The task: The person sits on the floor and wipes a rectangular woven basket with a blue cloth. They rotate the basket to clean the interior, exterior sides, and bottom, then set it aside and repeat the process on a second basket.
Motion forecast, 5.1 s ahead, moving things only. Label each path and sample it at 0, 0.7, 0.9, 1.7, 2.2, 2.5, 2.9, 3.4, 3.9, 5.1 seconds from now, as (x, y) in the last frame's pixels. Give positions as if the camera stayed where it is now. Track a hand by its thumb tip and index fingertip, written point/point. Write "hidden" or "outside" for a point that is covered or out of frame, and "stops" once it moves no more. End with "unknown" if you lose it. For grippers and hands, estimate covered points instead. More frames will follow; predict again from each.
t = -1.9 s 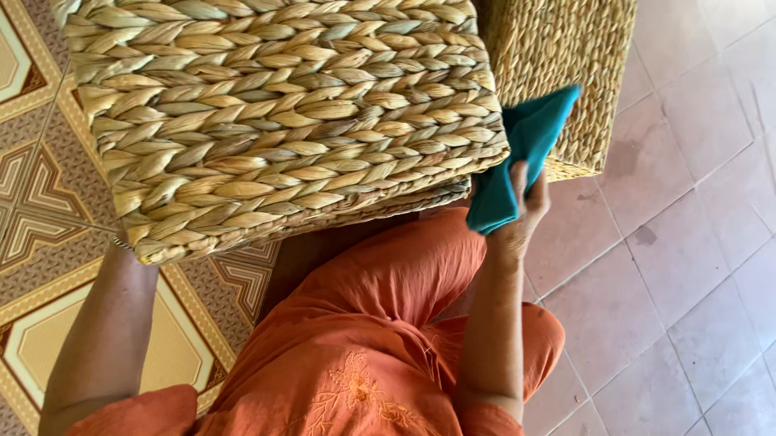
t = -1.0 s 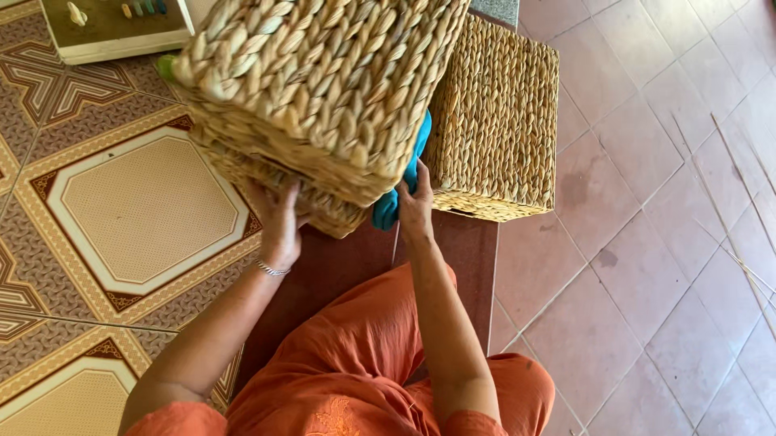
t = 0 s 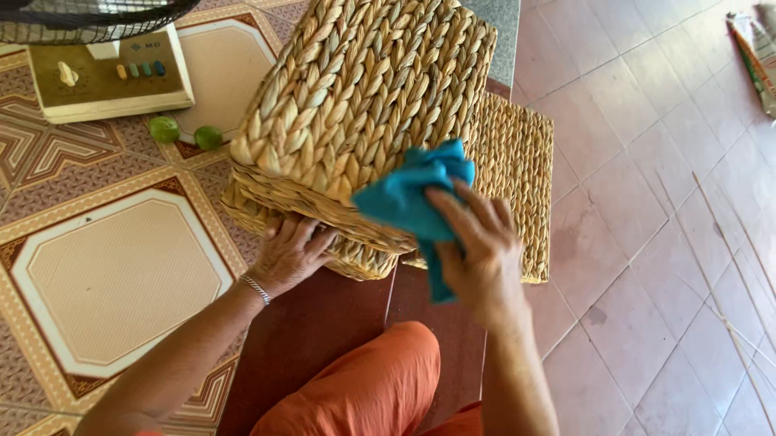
blue cloth: (418, 200) (506, 236) (499, 271) (453, 238) (443, 245) (438, 259) (418, 328) (603, 423) (585, 365) (535, 322)
rectangular woven basket: (361, 115) (357, 52) stops
rectangular woven basket: (509, 182) (509, 182) (489, 149) (472, 152) (469, 154) (472, 166) (519, 243) (651, 309) (549, 362) (594, 359)
left hand: (333, 262)/(339, 225) (356, 175)/(355, 143) (423, 234)/(431, 204) (417, 260)/(445, 242) (408, 281)/(435, 251) (409, 270)/(425, 264) (480, 217)/(489, 160) (487, 342)/(502, 289) (523, 313)/(529, 280) (503, 315)/(487, 323)
right hand: (443, 227)/(434, 186) (516, 231)/(519, 227) (508, 269)/(509, 268) (447, 255)/(460, 239) (440, 260)/(448, 245) (432, 277)/(439, 262) (419, 326)/(427, 318) (614, 418)/(625, 411) (565, 382)/(599, 371) (533, 355)/(556, 340)

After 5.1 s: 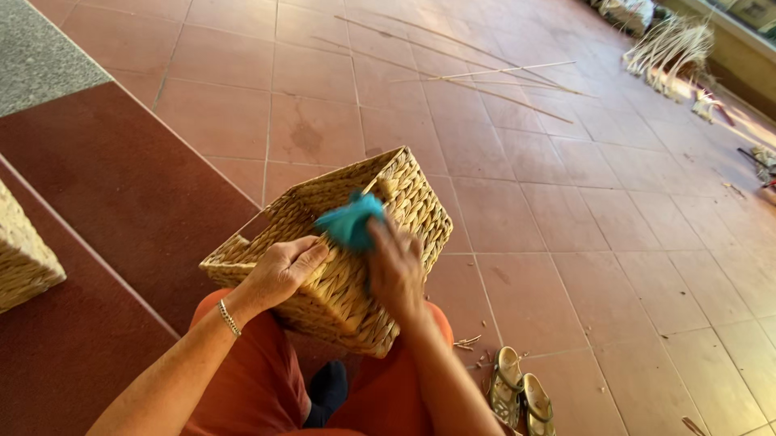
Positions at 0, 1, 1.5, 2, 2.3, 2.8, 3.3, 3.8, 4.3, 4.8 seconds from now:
blue cloth: (352, 224) (421, 173) (373, 237) (371, 271) (344, 261) (402, 241) (405, 180) (343, 294) (421, 204) (411, 205)
rectangular woven basket: (333, 252) (329, 248) (336, 251) (333, 262) (332, 268) (329, 275) (322, 264) (340, 240) (341, 239) (360, 232)
left hand: (321, 249)/(326, 262) (317, 253)/(323, 264) (317, 253)/(325, 262) (324, 260)/(334, 267) (322, 256)/(330, 277) (323, 258)/(332, 275) (317, 258)/(328, 272) (299, 251)/(287, 284) (303, 260)/(301, 274) (299, 254)/(302, 256)
right hand: (376, 245)/(373, 220) (416, 199)/(427, 175) (386, 258)/(387, 230) (372, 296)/(378, 267) (361, 268)/(357, 249) (393, 260)/(409, 232) (409, 200)/(415, 176) (362, 313)/(354, 290) (411, 229)/(422, 205) (415, 227)/(424, 204)

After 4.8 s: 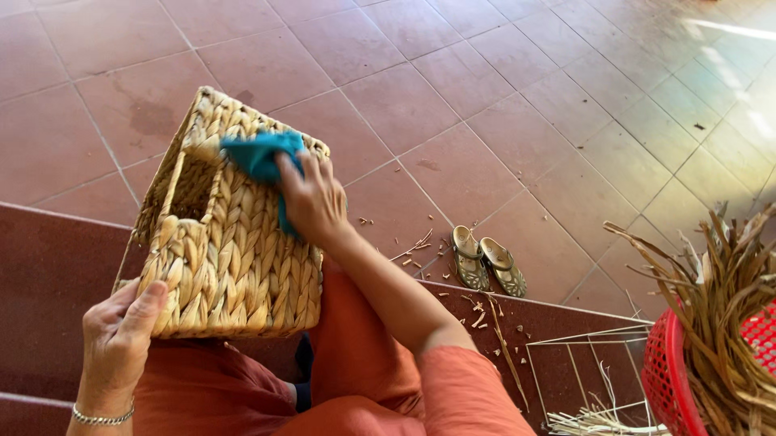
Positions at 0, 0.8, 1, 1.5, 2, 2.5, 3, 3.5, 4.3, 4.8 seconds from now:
blue cloth: (267, 160) (240, 208) (264, 170) (192, 280) (262, 127) (263, 196) (332, 152) (344, 148) (267, 244) (358, 208)
rectangular woven basket: (224, 218) (238, 226) (227, 249) (256, 214) (184, 250) (189, 264) (205, 252) (227, 244) (131, 267) (179, 255)
left hand: (157, 282)/(171, 278) (115, 312)/(126, 300) (103, 324)/(120, 306) (106, 309)/(141, 291) (156, 286)/(174, 312) (164, 284)/(181, 312) (149, 289)/(156, 320) (117, 282)/(140, 269) (81, 179)/(58, 186) (26, 219)/outside
right hand: (287, 181)/(279, 152) (243, 218)/(230, 201) (275, 126)/(268, 110) (234, 309)/(195, 298) (271, 156)/(268, 124) (286, 211)/(272, 196) (324, 135)/(322, 133) (334, 157)/(344, 144) (270, 260)/(275, 241) (355, 189)/(352, 194)

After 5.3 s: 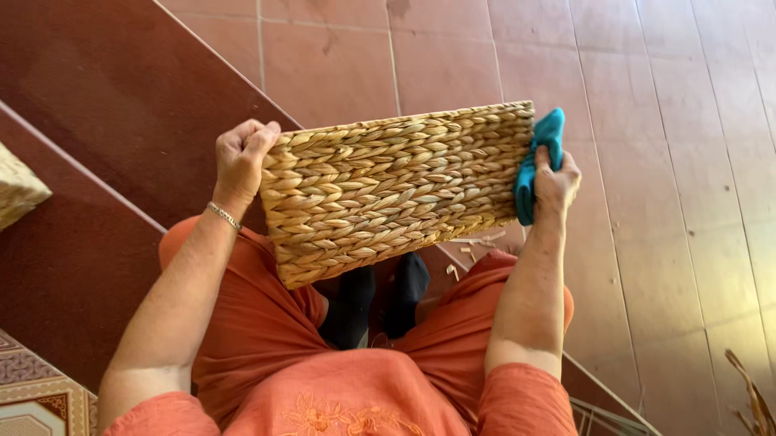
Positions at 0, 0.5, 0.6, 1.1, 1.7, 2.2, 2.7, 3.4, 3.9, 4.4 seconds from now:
blue cloth: (538, 160) (341, 182) (290, 222) (478, 111) (497, 136) (323, 253) (405, 156) (501, 150) (388, 157) (340, 220)
rectangular woven basket: (394, 188) (397, 189) (394, 185) (388, 195) (382, 192) (389, 177) (378, 224) (378, 221) (390, 175) (386, 166)
left hand: (271, 124)/(266, 148) (274, 168)/(275, 191) (269, 176)/(270, 197) (279, 191)/(285, 204) (299, 185)/(290, 204) (283, 168)/(275, 190) (293, 158)/(292, 190) (304, 158)/(291, 192) (300, 139)/(282, 165) (289, 128)/(267, 147)
right hand: (540, 147)/(544, 151) (361, 219)/(351, 193) (320, 246)/(297, 221) (463, 141)/(472, 115) (483, 154)/(493, 141) (353, 268)/(342, 259) (400, 182)/(403, 169) (486, 161)/(491, 147) (413, 192)/(409, 171) (347, 256)/(344, 233)

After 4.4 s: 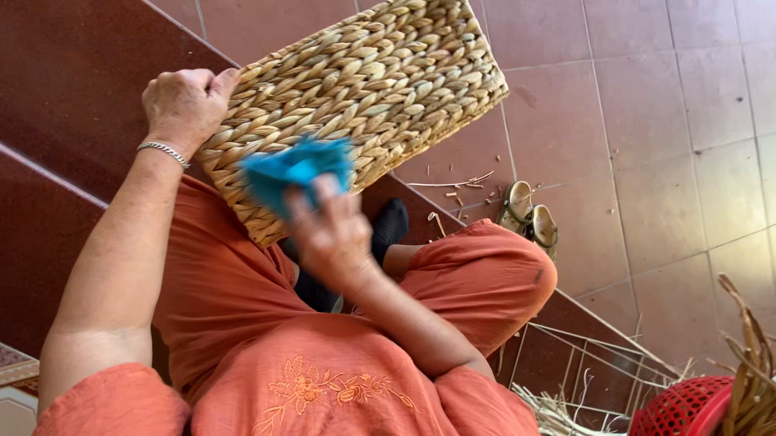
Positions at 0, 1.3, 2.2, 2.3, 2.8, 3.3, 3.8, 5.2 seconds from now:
blue cloth: (297, 173) (481, 64) (484, 10) (435, 53) (436, 81) (319, 151) (510, 81) (312, 90)
rectangular woven basket: (352, 111) (349, 116) (349, 133) (354, 134) (347, 127) (343, 108) (351, 120) (356, 141)
left hand: (233, 71)/(213, 97) (240, 76)/(231, 107) (252, 99)/(246, 111) (252, 99)/(244, 108) (257, 82)/(244, 92) (234, 78)/(224, 81) (253, 73)/(240, 85) (247, 86)/(253, 117)
right hand: (310, 213)/(302, 187) (478, 70)/(490, 54) (471, 39)/(479, 16) (418, 70)/(422, 51) (436, 109)/(433, 103) (334, 192)/(327, 169) (496, 94)/(503, 81) (335, 120)/(324, 98)

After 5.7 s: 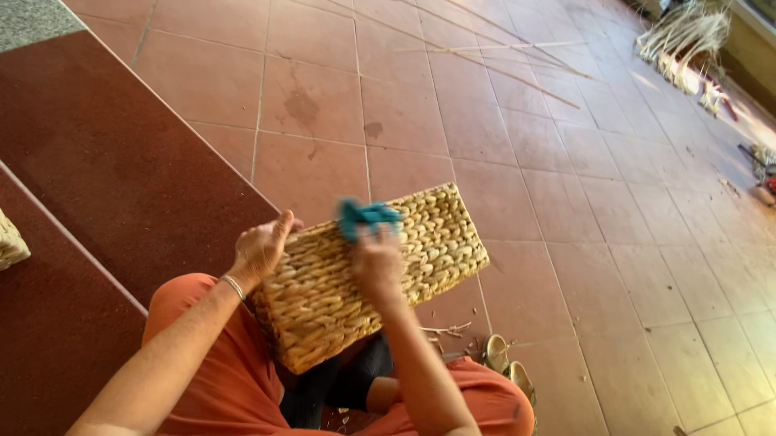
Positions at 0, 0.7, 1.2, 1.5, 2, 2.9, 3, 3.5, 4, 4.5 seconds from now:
blue cloth: (366, 219) (299, 275) (456, 210) (300, 297) (473, 242) (473, 232) (473, 235) (488, 252) (487, 253) (395, 278)
rectangular woven basket: (366, 276) (371, 257) (366, 261) (369, 242) (364, 247) (363, 249) (362, 252) (366, 241) (376, 219) (370, 223)
left hand: (286, 221)/(295, 233) (273, 207)/(295, 213) (301, 230)/(293, 235) (291, 218)/(282, 221) (293, 218)/(282, 225) (294, 225)/(285, 227) (296, 226)/(286, 228) (283, 203)/(275, 207) (272, 184)/(260, 205) (425, 139)/(398, 158)
right hand: (360, 248)/(362, 237) (315, 291)/(302, 276) (443, 214)/(459, 197) (325, 318)/(312, 298) (464, 247)/(474, 229) (483, 222)/(487, 217) (485, 223)/(490, 217) (503, 236)/(510, 231) (492, 250)/(513, 236) (384, 300)/(402, 278)

